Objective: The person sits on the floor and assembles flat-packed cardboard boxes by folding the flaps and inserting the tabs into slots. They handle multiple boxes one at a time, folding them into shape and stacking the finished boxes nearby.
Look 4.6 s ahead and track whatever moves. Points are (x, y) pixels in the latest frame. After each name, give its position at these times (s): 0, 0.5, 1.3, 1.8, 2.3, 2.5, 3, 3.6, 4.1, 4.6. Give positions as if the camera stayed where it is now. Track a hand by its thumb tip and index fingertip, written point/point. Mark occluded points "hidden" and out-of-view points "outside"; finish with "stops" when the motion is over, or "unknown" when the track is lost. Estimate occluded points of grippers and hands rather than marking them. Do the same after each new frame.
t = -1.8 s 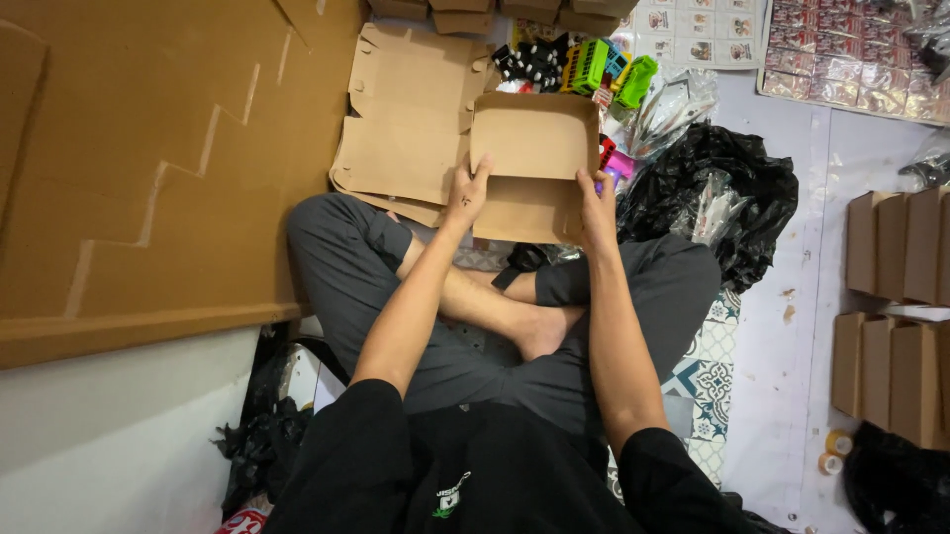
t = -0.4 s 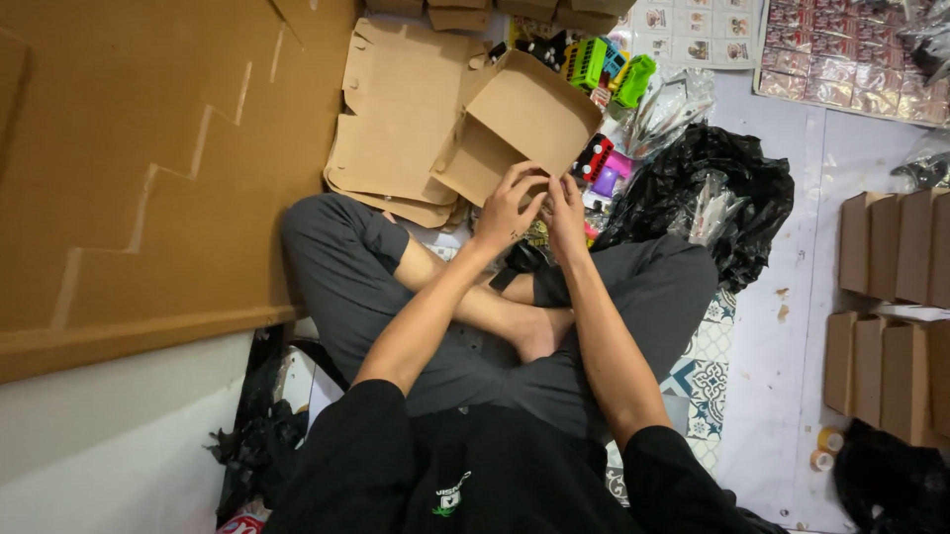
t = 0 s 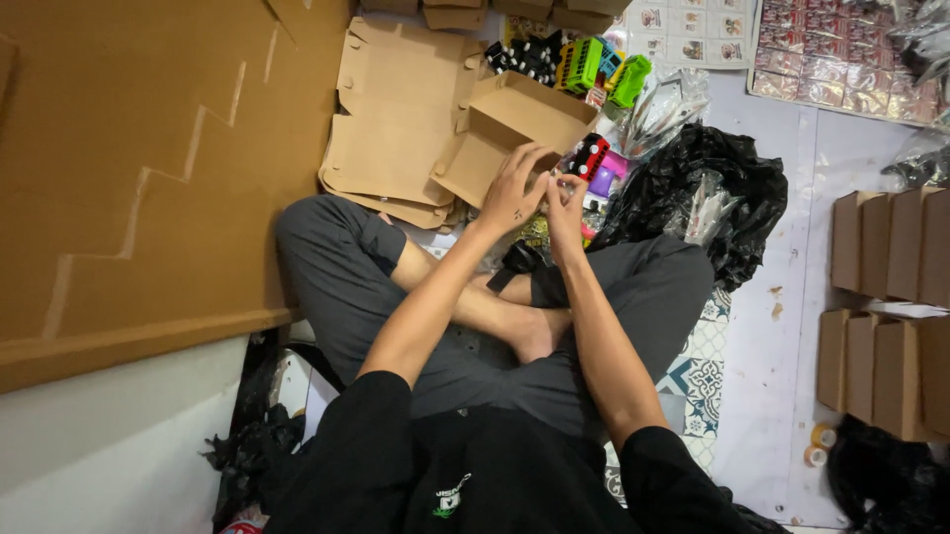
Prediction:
left hand: (548, 174)/(555, 150) (555, 164)/(555, 166) (552, 176)/(551, 173) (551, 180)/(550, 175) (548, 176)/(552, 172) (546, 174)/(550, 168) (544, 173)/(546, 165) (544, 173)/(552, 164) (545, 175)/(554, 165) (557, 180)/(560, 174)

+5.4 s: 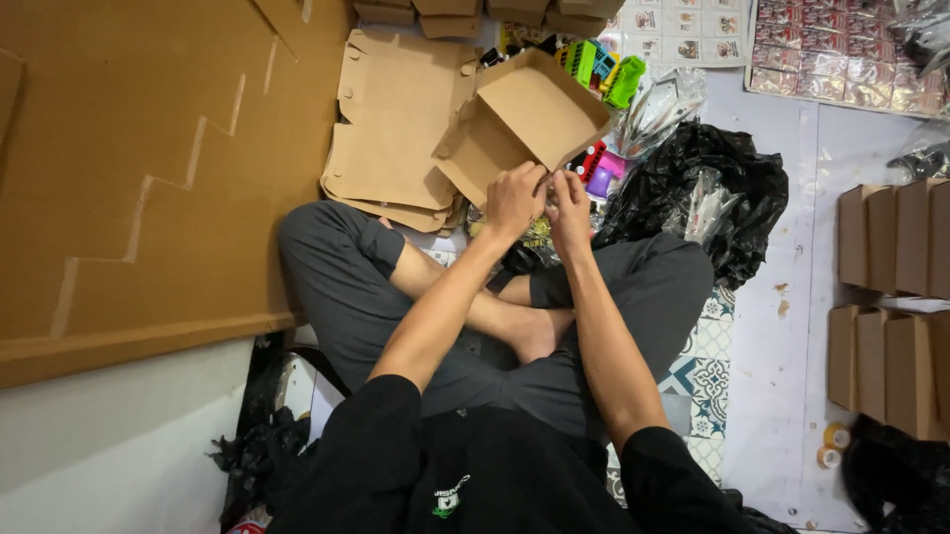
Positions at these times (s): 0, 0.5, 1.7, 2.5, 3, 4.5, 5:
brown cardboard clamshell box: (521, 133) (553, 136) (533, 139) (562, 146) stops
left hand: (547, 186)/(544, 183) (481, 124)/(480, 116) (493, 161)/(488, 138) (510, 171)/(504, 169) (510, 172)/(501, 175) (497, 167)/(501, 176) (504, 170)/(505, 173)
right hand: (557, 172)/(552, 172) (593, 168)/(606, 155) (544, 182)/(543, 164) (522, 169)/(519, 166) (524, 171)/(526, 162) (520, 172)/(517, 158) (516, 175)/(516, 163)

